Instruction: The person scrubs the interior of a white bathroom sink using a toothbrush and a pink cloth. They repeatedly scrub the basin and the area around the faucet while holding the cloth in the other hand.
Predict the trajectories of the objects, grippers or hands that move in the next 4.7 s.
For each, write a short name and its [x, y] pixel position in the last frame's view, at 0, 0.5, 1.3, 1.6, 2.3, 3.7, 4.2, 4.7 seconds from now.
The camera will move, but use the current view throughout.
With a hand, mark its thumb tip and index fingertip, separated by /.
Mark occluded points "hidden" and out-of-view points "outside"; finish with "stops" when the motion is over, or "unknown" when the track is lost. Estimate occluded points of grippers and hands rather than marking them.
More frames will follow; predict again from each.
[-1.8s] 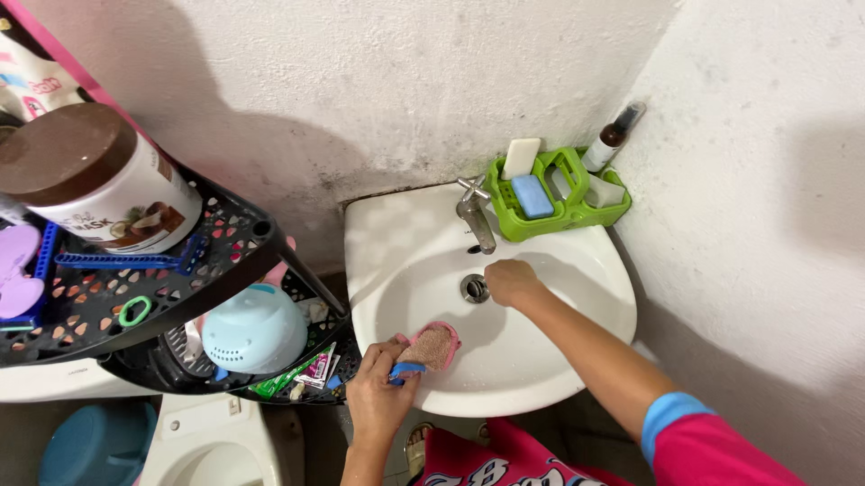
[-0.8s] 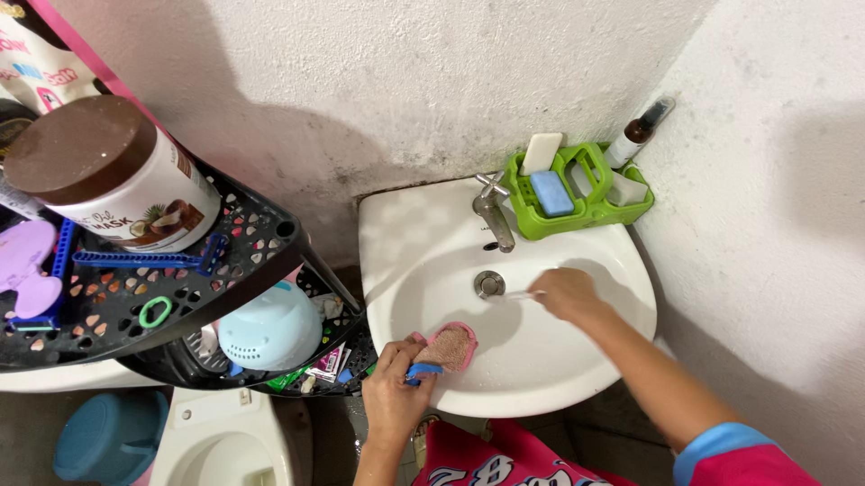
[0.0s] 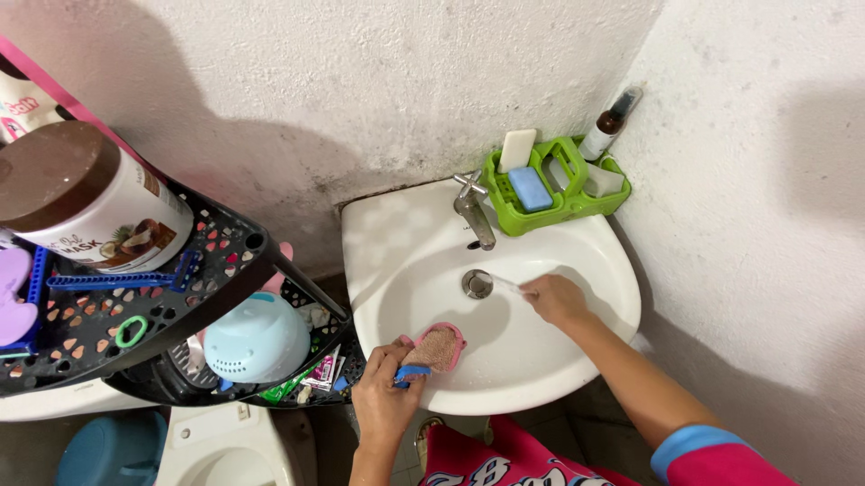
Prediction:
white toothbrush: [511, 285] [525, 280] [512, 292] [520, 292] [494, 303] [489, 280] [474, 280] [469, 285]
pink cloth bunched with a blue tube: [432, 354] [430, 354] [429, 353] [428, 353] [429, 352] [427, 357] [464, 350] [510, 343]
left hand: [417, 369]/[408, 347] [416, 369]/[406, 349] [415, 370]/[406, 348] [413, 369]/[405, 348] [414, 368]/[405, 346] [413, 377]/[403, 351] [452, 369]/[441, 345] [507, 357]/[493, 336]
right hand: [530, 294]/[524, 287] [541, 289]/[535, 284] [528, 290]/[519, 286] [534, 294]/[525, 291] [506, 305]/[498, 306] [506, 283]/[495, 278] [494, 284]/[481, 280] [486, 283]/[482, 281]

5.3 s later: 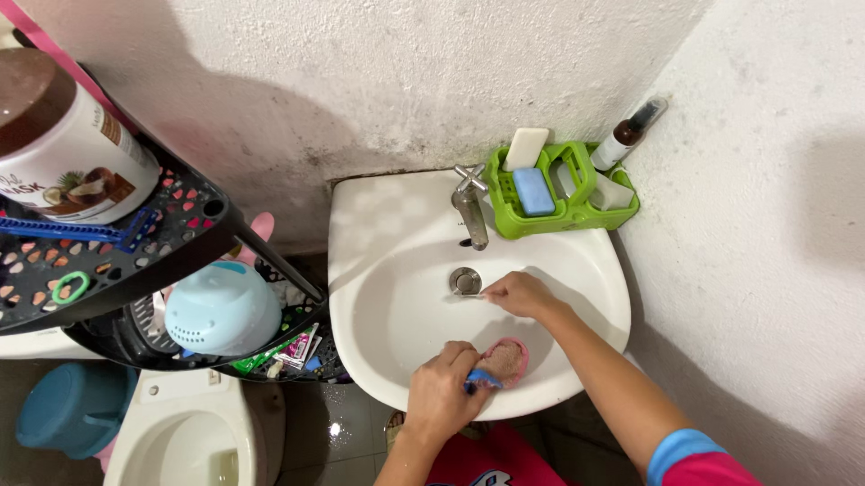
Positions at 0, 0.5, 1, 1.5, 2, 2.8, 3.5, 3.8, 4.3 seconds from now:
white toothbrush: [478, 296] [480, 291] [517, 275] [510, 287] [506, 272] [507, 273] [486, 291] [493, 288] [495, 286]
left hand: [484, 385]/[477, 362] [468, 393]/[463, 364] stops
right hand: [489, 290]/[487, 287] [494, 292]/[492, 290] [532, 288]/[528, 290] [524, 286]/[525, 287] [515, 277]/[513, 274] [517, 282]/[515, 279] [501, 297]/[498, 290] [504, 293]/[499, 290] [506, 288]/[505, 286]

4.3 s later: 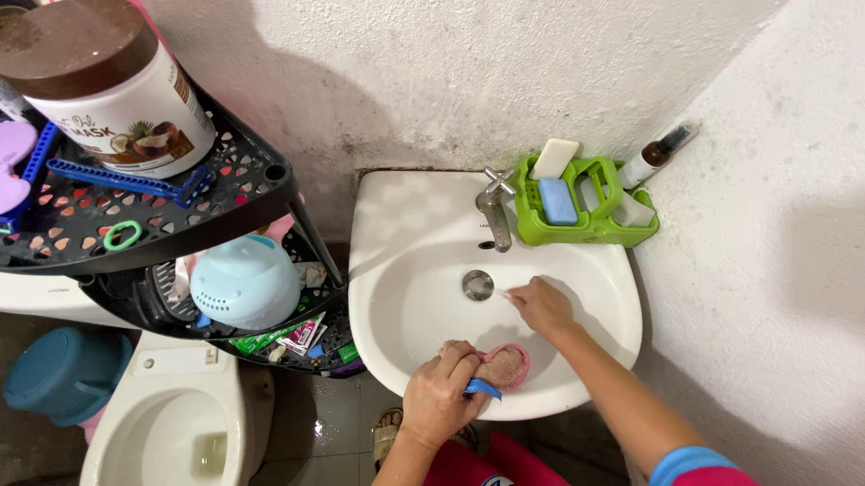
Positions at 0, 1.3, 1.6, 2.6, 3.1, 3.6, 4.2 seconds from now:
white toothbrush: [501, 293] [474, 171] [475, 171] [488, 277] [491, 289] [508, 290] [478, 307]
pink cloth bunched with a blue tube: [499, 369] [393, 328] [404, 334] [418, 342] [414, 345] [400, 342] [409, 338]
left hand: [482, 386]/[476, 361] [395, 350]/[373, 330] [400, 358]/[383, 335] [416, 363]/[399, 342] [411, 368]/[395, 345] [402, 366]/[383, 347] [408, 361]/[394, 346]
right hand: [512, 296]/[511, 295] [489, 197]/[488, 177] [485, 196]/[489, 176] [499, 282]/[488, 273] [491, 306]/[480, 297] [515, 300]/[508, 284] [498, 314]/[484, 303]

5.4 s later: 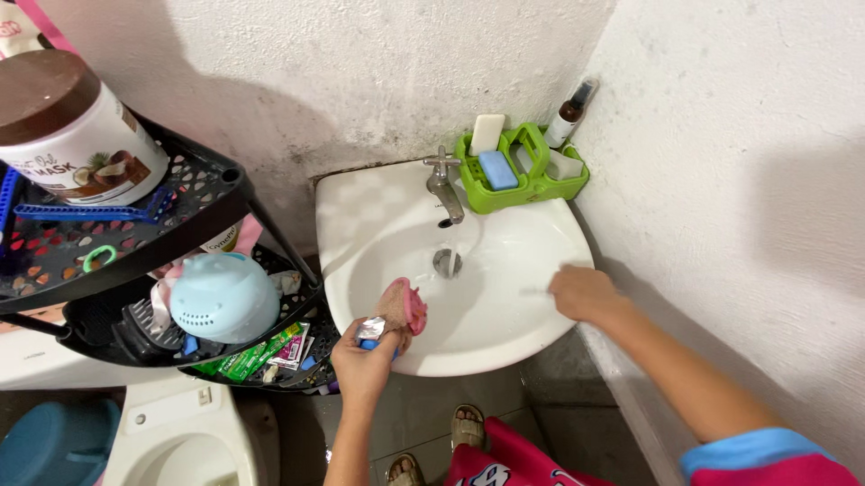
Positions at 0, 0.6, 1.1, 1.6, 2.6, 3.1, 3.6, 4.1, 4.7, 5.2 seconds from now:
white toothbrush: [549, 289] [571, 267] [573, 229] [562, 264] [444, 274] [426, 159] [433, 164] [527, 271] [565, 243] [608, 273]
right hand: [569, 276]/[570, 279] [582, 252]/[579, 253] [585, 229]/[588, 232] [573, 262]/[572, 267] [441, 276]/[455, 276] [428, 168]/[445, 162] [433, 190]/[447, 178] [538, 279]/[527, 275] [583, 260]/[569, 257] [617, 271]/[608, 268]

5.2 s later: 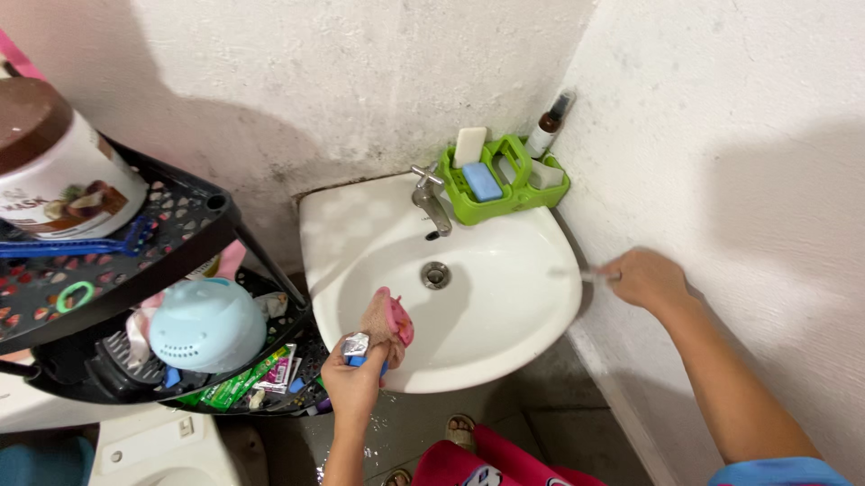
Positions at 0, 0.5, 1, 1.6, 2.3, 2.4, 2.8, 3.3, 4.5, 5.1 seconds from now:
white toothbrush: [596, 277] [581, 249] [554, 294] [527, 303] [462, 344] [482, 345] [505, 350] [570, 310] [562, 275] [565, 279]
pink cloth bunched with a blue tube: [383, 324] [382, 325] [382, 328] [383, 326] [382, 327] [381, 328] [384, 326] [396, 339] [362, 341] [376, 340]
left hand: [384, 342]/[376, 338] [384, 342]/[376, 342] [385, 342]/[375, 342] [384, 337]/[378, 340] [381, 335]/[375, 328] [380, 335]/[374, 328] [386, 334]/[382, 336] [398, 350]/[391, 348] [366, 350]/[358, 357] [377, 350]/[370, 344]
right hand: [605, 275]/[596, 272] [609, 273]/[599, 263] [569, 307]/[555, 308] [543, 318]/[540, 323] [490, 358]/[484, 349] [506, 358]/[502, 350] [526, 355]/[501, 343] [582, 326]/[570, 324] [579, 292]/[574, 292] [579, 288]/[583, 291]

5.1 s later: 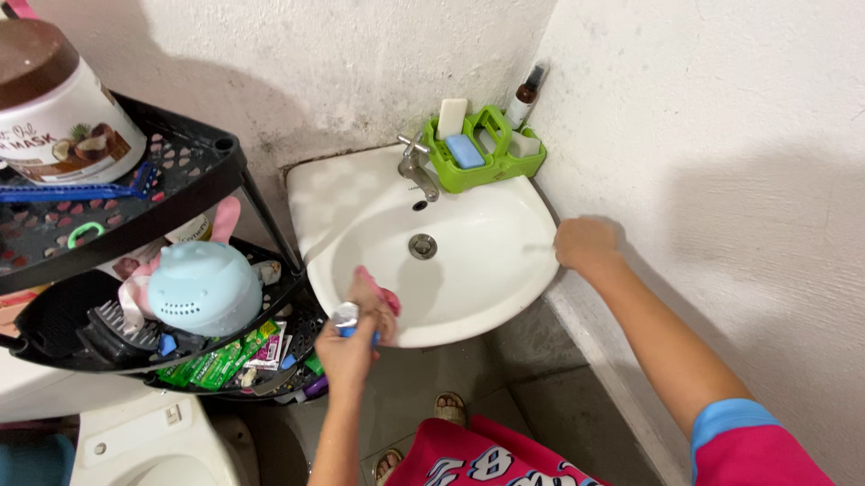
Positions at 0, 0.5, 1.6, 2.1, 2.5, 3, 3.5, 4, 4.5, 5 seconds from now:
white toothbrush: [549, 247] [539, 254] [510, 302] [481, 324] [413, 333] [400, 330] [407, 335] [427, 335] [426, 328] [459, 304]
pink cloth bunched with a blue tube: [370, 305] [396, 307] [389, 305] [351, 307] [342, 313] [339, 316] [338, 315] [347, 318] [355, 315] [358, 314]
left hand: [372, 314]/[364, 310] [398, 315]/[393, 319] [391, 313]/[387, 319] [354, 314]/[349, 321] [345, 319]/[342, 324] [341, 323]/[337, 332] [342, 324]/[334, 328] [350, 326]/[345, 336] [358, 322]/[352, 329] [360, 319]/[356, 330]
right hand: [562, 255]/[565, 258] [553, 258]/[552, 262] [529, 311]/[522, 315] [500, 330]/[496, 331] [439, 346]/[430, 341] [424, 339]/[419, 339] [427, 345]/[420, 342] [458, 341]/[453, 349] [443, 329]/[440, 333] [470, 315]/[476, 332]

